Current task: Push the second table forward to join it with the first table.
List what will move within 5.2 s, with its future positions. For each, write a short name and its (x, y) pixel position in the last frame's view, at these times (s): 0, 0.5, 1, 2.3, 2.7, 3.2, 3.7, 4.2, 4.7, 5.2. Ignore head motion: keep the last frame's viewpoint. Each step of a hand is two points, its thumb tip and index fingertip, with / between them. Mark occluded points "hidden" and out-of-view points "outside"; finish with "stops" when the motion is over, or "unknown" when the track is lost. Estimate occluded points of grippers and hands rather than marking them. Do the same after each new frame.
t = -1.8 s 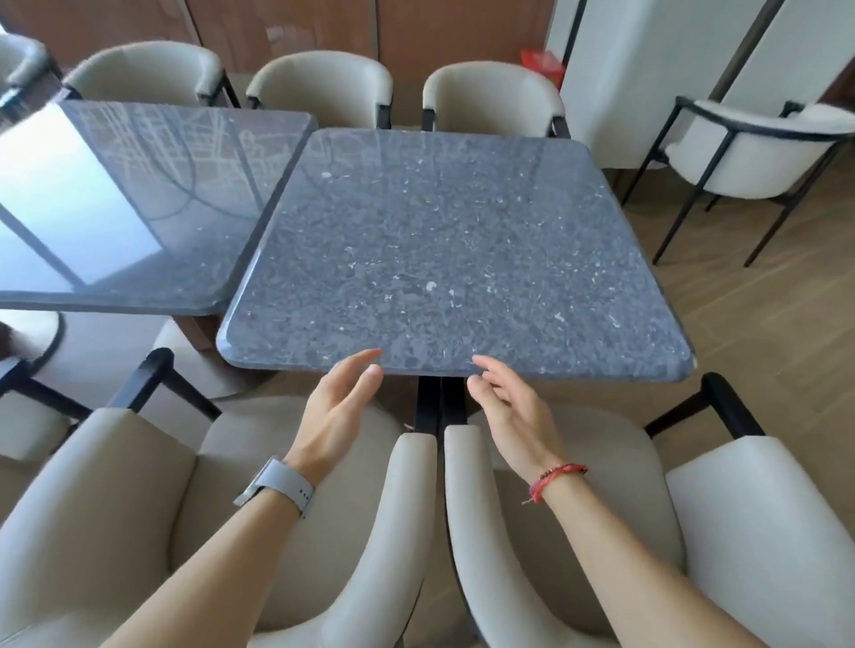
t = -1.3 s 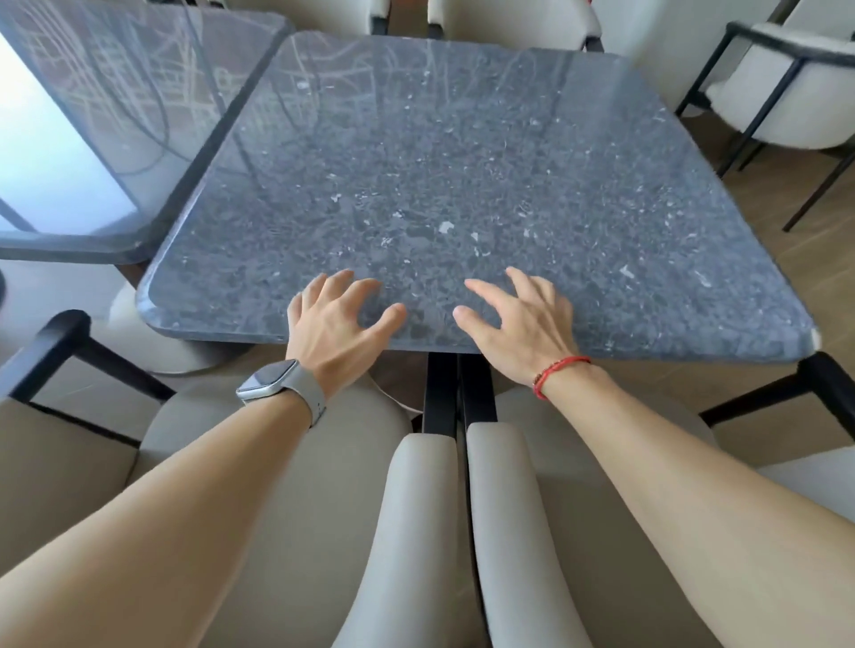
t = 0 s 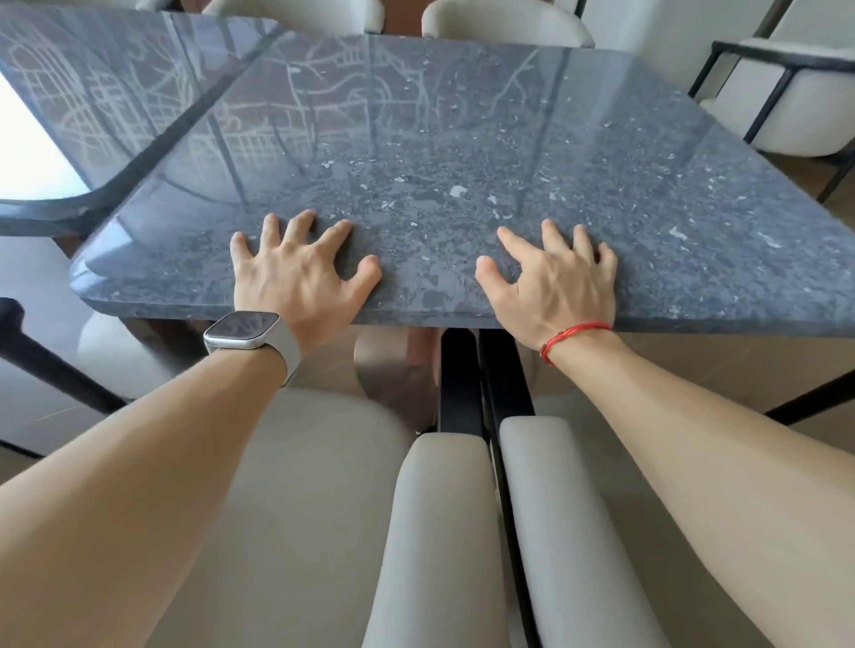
square grey stone pedestal table: (461, 160) (462, 158) (463, 156) (475, 150) (477, 151) (485, 146) (477, 146) (479, 145) (478, 140) (475, 134)
left hand: (370, 256)/(348, 233) (372, 255)/(349, 237) (372, 246)/(349, 223) (370, 233)/(350, 213) (371, 234)/(349, 210) (370, 234)/(349, 208) (370, 233)/(350, 211) (372, 228)/(351, 206) (374, 216)/(354, 197) (374, 205)/(356, 189)
right hand: (485, 258)/(504, 232) (486, 259)/(502, 234) (485, 253)/(499, 231) (481, 238)/(494, 223) (481, 242)/(496, 221) (482, 242)/(495, 226) (481, 240)/(494, 226) (482, 236)/(494, 220) (480, 224)/(493, 212) (478, 214)/(491, 204)

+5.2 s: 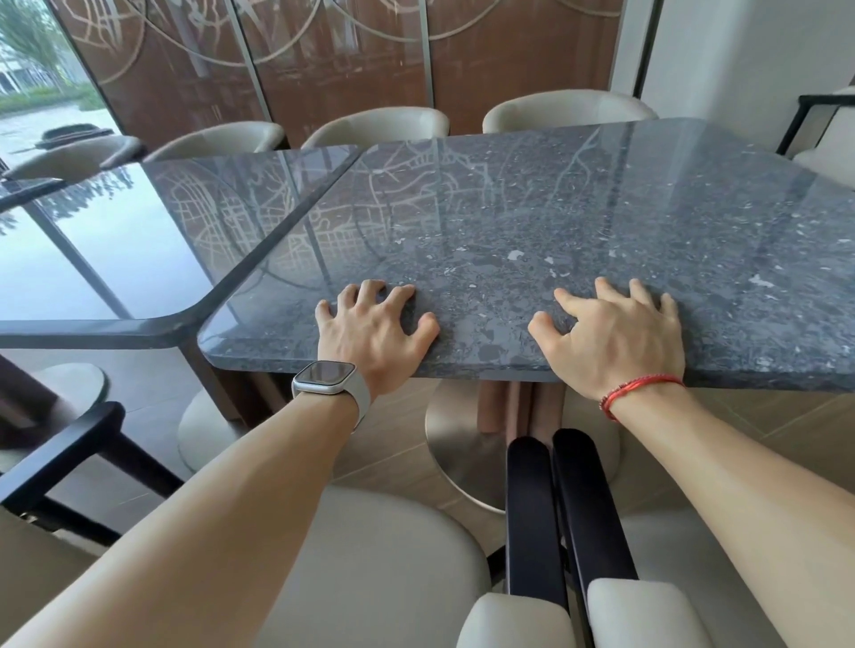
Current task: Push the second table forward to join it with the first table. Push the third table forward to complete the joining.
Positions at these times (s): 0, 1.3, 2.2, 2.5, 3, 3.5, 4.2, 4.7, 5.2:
square grey stone pedestal table: (534, 227) (525, 218) (517, 210) (518, 205) (535, 199) stops
left hand: (429, 311)/(413, 292) (435, 294)/(418, 279) (434, 301)/(412, 287) (434, 304)/(410, 287) (433, 293)/(412, 275) (435, 295)/(413, 275) unknown
right hand: (540, 315)/(556, 299) (539, 295)/(553, 281) (523, 303)/(556, 275) (526, 304)/(558, 277) (527, 304)/(560, 274) (524, 302)/(556, 277) outside unknown

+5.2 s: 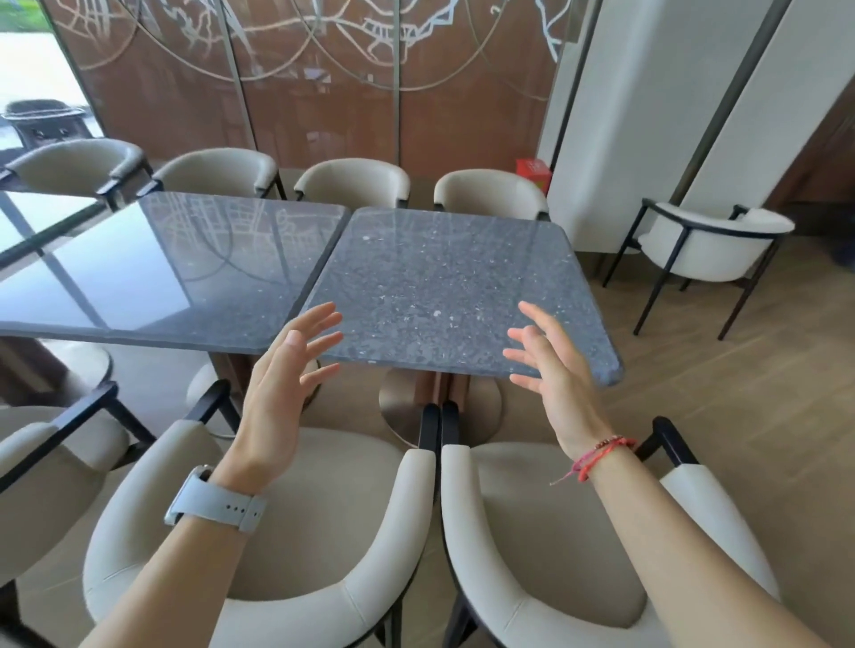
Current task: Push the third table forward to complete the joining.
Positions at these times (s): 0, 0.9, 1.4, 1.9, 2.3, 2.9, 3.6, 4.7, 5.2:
left hand: (298, 332)/(335, 305) outside unknown
right hand: (521, 323)/(516, 301) (215, 467)/(188, 433) unknown

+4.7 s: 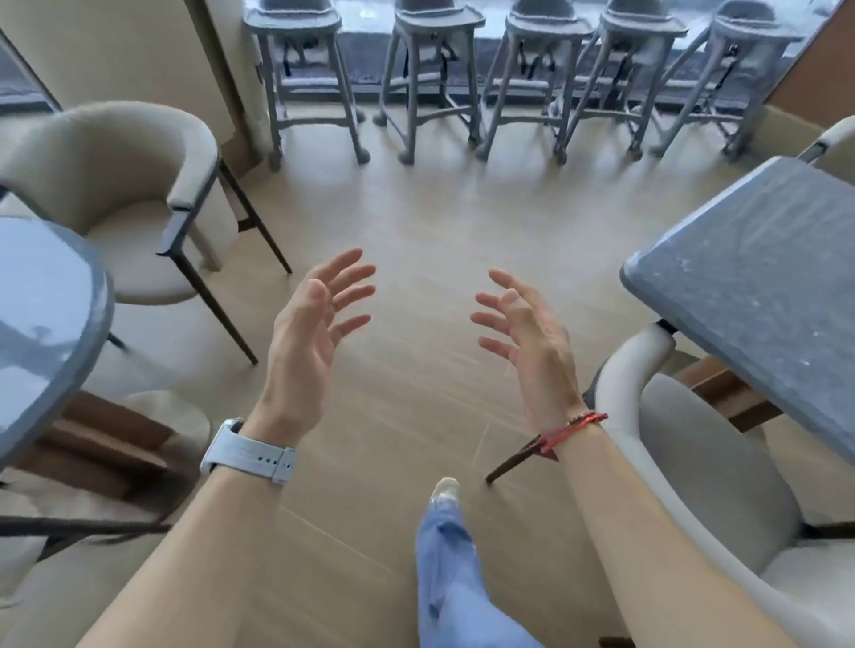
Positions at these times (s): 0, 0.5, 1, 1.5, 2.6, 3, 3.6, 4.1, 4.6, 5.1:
square grey stone pedestal table: (782, 287) (782, 287) (782, 287) (782, 287) (782, 287) (782, 287) (782, 287) (782, 287) (813, 298) (796, 302)
left hand: (321, 279)/(361, 251) (424, 62)/(444, 72) (491, 10)/(510, 28) outside/(633, 25) (774, 18)/(781, 66) (755, 18)/(766, 51) (745, 48)/(749, 71) (720, 176)/(724, 188) (710, 225)/(737, 238) (709, 228)/(737, 238)
right hand: (505, 292)/(487, 270) (527, 106)/(519, 105) (566, 47)/(572, 57) (668, 52)/(676, 59) (742, 66)/(757, 82) (713, 57)/(727, 75) (705, 81)/(717, 96) (700, 173)/(704, 199) (705, 232)/(716, 254) (705, 234)/(716, 254)

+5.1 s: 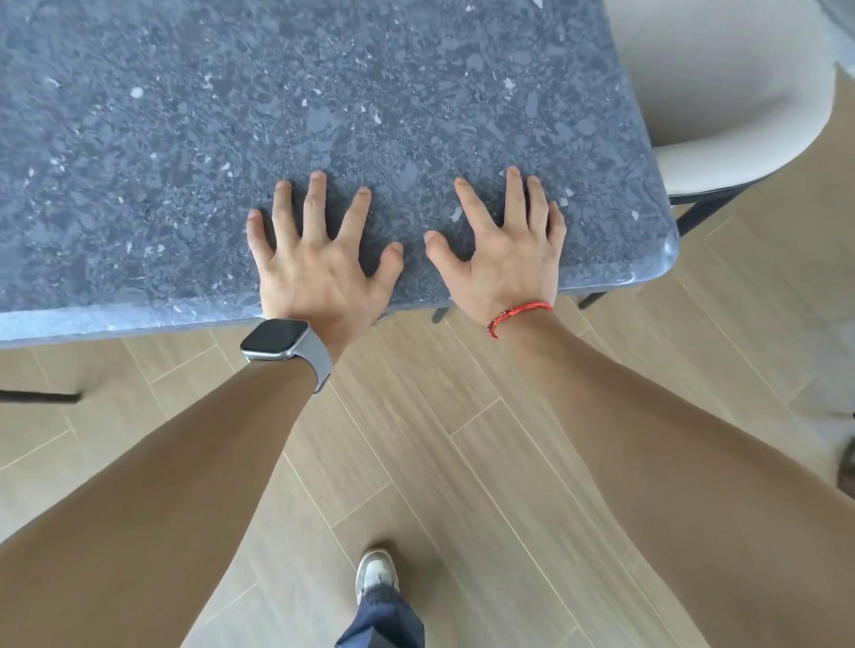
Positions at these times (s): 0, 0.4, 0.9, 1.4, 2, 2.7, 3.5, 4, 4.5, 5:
square grey stone pedestal table: (294, 107) (259, 77) (246, 62) (249, 68) (253, 78) (260, 90) (273, 65) (286, 51) (288, 48) (239, 26)
left hand: (392, 244)/(355, 192) (402, 249)/(358, 188) (383, 260)/(340, 202) (344, 256)/(303, 207) (345, 260)/(302, 209) (349, 252)/(307, 205) (378, 224)/(333, 181) (405, 207)/(357, 164) (409, 205)/(361, 162) (411, 208)/(367, 168)
right hand: (433, 230)/(466, 182) (421, 251)/(457, 185) (427, 249)/(455, 185) (442, 240)/(464, 191) (433, 265)/(463, 203) (452, 248)/(468, 194) (475, 211)/(485, 165) (494, 190)/(500, 146) (500, 187)/(506, 143) (478, 192)/(502, 140)

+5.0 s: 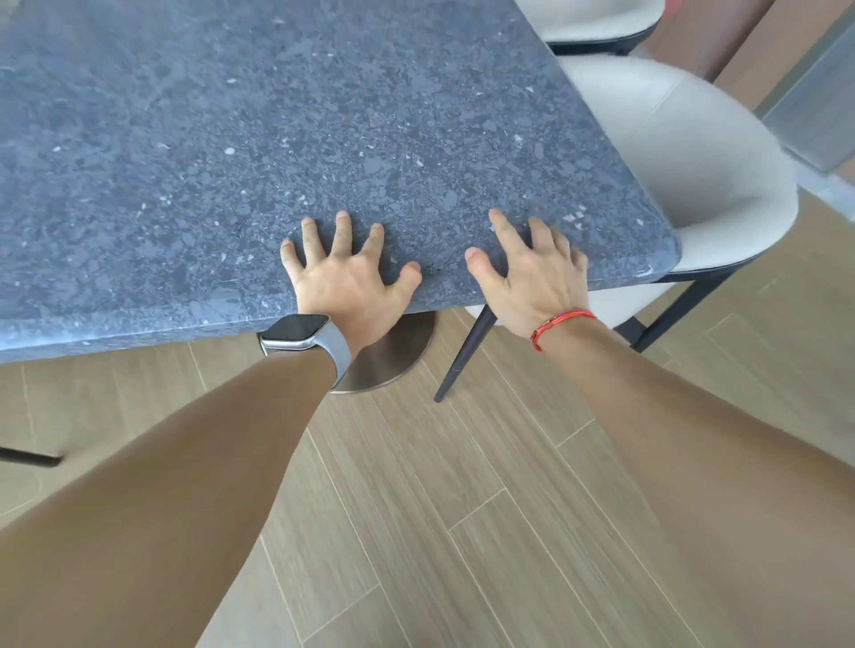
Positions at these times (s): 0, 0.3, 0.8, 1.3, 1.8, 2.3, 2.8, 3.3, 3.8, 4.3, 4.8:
square grey stone pedestal table: (281, 120) (267, 93) (267, 93) (267, 93) (234, 120) (230, 138) (235, 142) (239, 151) (239, 148) (236, 151) (233, 142)
left hand: (410, 263)/(374, 231) (355, 266)/(328, 245) (65, 314)/(44, 253) outside (17, 280)/(7, 242) (37, 287)/(13, 247) (40, 285)/(14, 245) (39, 282)/(15, 248) (38, 280)/(14, 244) (19, 263)/(3, 231) outside
right hand: (472, 250)/(495, 211) (444, 239)/(476, 191) (262, 267)/(296, 196) (91, 281)/(139, 226) (138, 276)/(195, 224) (146, 275)/(201, 227) (136, 279)/(199, 224) (144, 277)/(200, 228) (143, 273)/(197, 227) (129, 265)/(186, 219) (111, 250)/(170, 208)

